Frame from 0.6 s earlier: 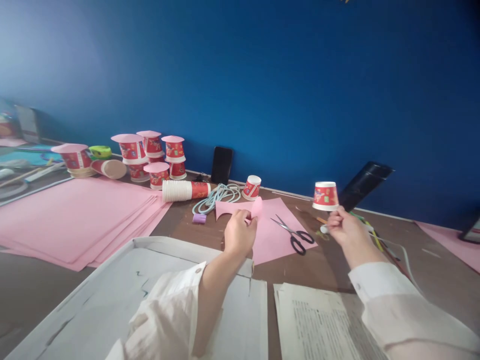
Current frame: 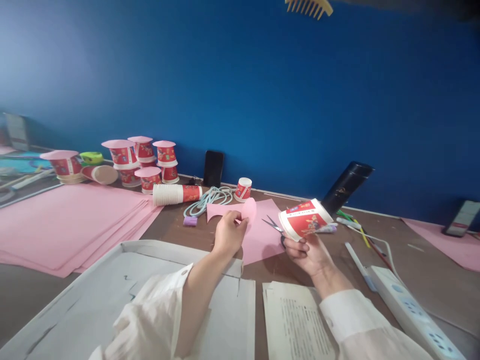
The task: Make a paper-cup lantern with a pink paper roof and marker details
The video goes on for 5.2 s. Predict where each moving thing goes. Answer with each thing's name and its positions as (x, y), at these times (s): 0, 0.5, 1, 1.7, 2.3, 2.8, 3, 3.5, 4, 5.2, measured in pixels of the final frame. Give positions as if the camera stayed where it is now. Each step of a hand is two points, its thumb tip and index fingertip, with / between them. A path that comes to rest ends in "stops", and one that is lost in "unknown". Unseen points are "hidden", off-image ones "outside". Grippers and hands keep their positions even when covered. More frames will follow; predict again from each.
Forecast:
pink paper circle: (248, 212) (240, 208) (242, 211) (246, 218) (251, 225) (247, 223) (248, 224) (242, 215) (237, 213) hidden
red and white paper cup: (305, 219) (279, 223) (296, 224) (314, 208) stops
red and white paper cup: (243, 189) (243, 189) (243, 189) (243, 189) (243, 189) (249, 186) (252, 185) (272, 220) (270, 228) (256, 233)
purple glue stick: (329, 228) (329, 228) (329, 228) (329, 228) (329, 228) (329, 228) (329, 228) (329, 228) (329, 228) (318, 229)
left hand: (244, 220)/(243, 222) (239, 216)/(238, 219) (239, 219)/(238, 218) (243, 224)/(241, 218) (245, 230)/(243, 220) (243, 230)/(241, 221) (244, 230)/(242, 221) (239, 221)/(234, 213) (233, 216)/(229, 211) (269, 248)/(253, 210)
right hand: (299, 230)/(304, 238) (282, 234)/(291, 241) (287, 234)/(294, 241) (310, 223)/(312, 217) (255, 196)/(264, 189) unknown

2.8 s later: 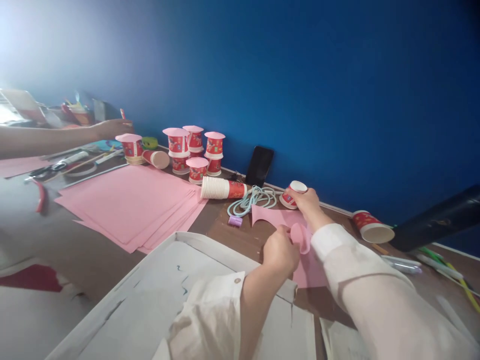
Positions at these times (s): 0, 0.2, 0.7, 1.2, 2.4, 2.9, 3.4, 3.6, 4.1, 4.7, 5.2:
pink paper circle: (299, 237) (300, 239) (294, 227) (287, 223) hidden hidden hidden hidden hidden hidden hidden
red and white paper cup: (304, 194) (309, 194) (342, 245) (340, 256) (315, 255) stops
purple glue stick: (403, 265) (403, 265) (403, 265) (403, 265) (408, 272) (402, 267) (354, 249) (342, 242) (333, 227) (466, 293) (429, 290)
left hand: (295, 245)/(290, 233) (294, 245)/(291, 233) (290, 233)/(283, 221) (284, 226)/(278, 218) (336, 281)/(311, 224) (334, 283)/(312, 224) (338, 284)/(310, 228) (338, 286)/(311, 228) (341, 288)/(312, 229) (338, 287)/(320, 246) (336, 284)/(319, 248)

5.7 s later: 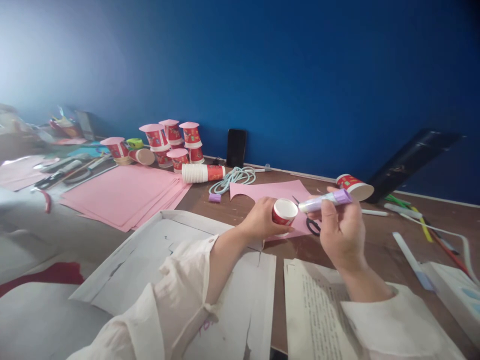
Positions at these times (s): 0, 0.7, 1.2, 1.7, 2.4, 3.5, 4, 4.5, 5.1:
red and white paper cup: (283, 215) (285, 214) (285, 213) (284, 215) (273, 214) (273, 214) (273, 214) (273, 214) (285, 212)
purple glue stick: (325, 201) (330, 198) (319, 198) (336, 195) (302, 205) (302, 204) (299, 205) (304, 209) (314, 198)
left hand: (294, 230)/(285, 207) (297, 233)/(281, 197) (292, 225)/(282, 206) (300, 219)/(283, 188) (302, 217)/(290, 202) stops
right hand: (321, 202)/(328, 186) (338, 193)/(329, 187) (313, 199)/(317, 186) (339, 193)/(326, 189) (316, 211)/(310, 192) (335, 208)/(326, 189) (324, 212)/(320, 201) (313, 219)/(313, 197) unknown

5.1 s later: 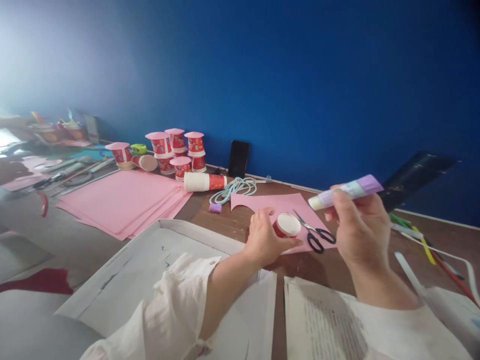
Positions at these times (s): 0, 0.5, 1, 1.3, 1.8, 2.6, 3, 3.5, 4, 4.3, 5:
purple glue stick: (319, 217) (323, 209) (320, 209) (321, 208) (322, 207) (322, 204) (315, 206) (320, 206) (336, 216) (334, 222) (301, 238)
whitish glue piece: hidden hidden hidden hidden hidden hidden hidden hidden (299, 240) (299, 240) (309, 230)
left hand: (302, 244)/(275, 213) (305, 245)/(281, 219) (299, 239)/(282, 221) (298, 240)/(288, 221) (295, 241)/(289, 222) (296, 241)/(283, 209) (301, 240)/(282, 217) (304, 242)/(282, 216) (293, 235)/(281, 211) stops

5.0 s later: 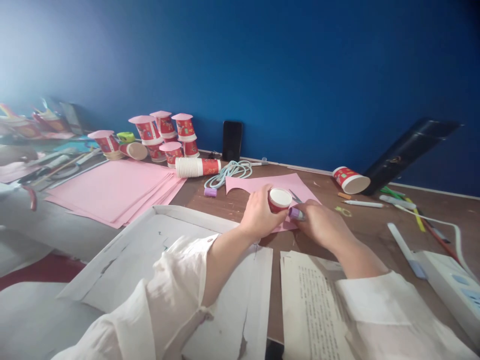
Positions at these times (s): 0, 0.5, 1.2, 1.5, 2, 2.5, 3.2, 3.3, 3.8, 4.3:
purple glue stick: (297, 214) (342, 198) (335, 197) (331, 198) (334, 195) (321, 191) (317, 193) (316, 194) (320, 193) (321, 194)
whitish glue piece: (303, 204) (312, 193) (314, 192) (309, 193) (311, 190) (298, 188) (294, 190) (294, 191) (298, 191) (301, 189)
left hand: (286, 211)/(274, 186) (285, 210)/(274, 186) (288, 212)/(279, 188) (289, 212)/(279, 189) (294, 214)/(281, 186) (293, 215)/(276, 193) (292, 213)/(281, 197) stops
right hand: (295, 216)/(293, 216) (316, 198)/(310, 190) (317, 190)/(312, 192) (314, 191)/(309, 192) (318, 192)/(313, 187) (300, 185)/(299, 183) (298, 191)/(295, 186) (297, 191)/(295, 186) (299, 191)/(299, 187) (302, 191)/(306, 182)

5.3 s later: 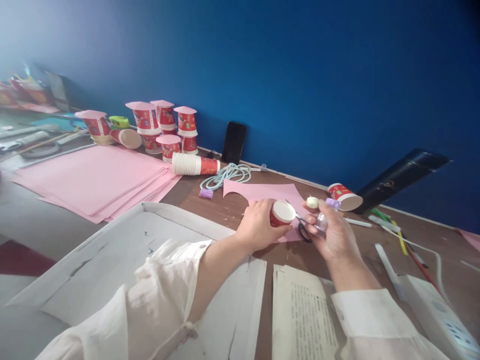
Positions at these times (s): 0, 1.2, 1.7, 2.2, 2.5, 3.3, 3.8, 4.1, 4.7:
purple glue stick: (328, 210) (312, 206) (318, 204) (311, 206) (317, 206) (319, 207) (313, 207) (320, 206) (314, 208)
whitish glue piece: (312, 202) (297, 206) (301, 204) (296, 207) (300, 205) (302, 206) (297, 208) (301, 205) (298, 208)
left hand: (290, 225)/(279, 207) (291, 225)/(280, 204) (290, 226)/(274, 194) (294, 228)/(279, 205) (288, 228)/(275, 195) (289, 230)/(276, 196) (291, 228)/(277, 207) (288, 229)/(279, 199) (290, 228)/(280, 202)
right hand: (318, 200)/(312, 201) (299, 204)/(296, 202) (302, 202)/(301, 200) (297, 205)/(296, 203) (302, 204)/(300, 203) (304, 205)/(303, 203) (297, 208)/(297, 205) (303, 205)/(303, 203) (300, 207)/(300, 206)

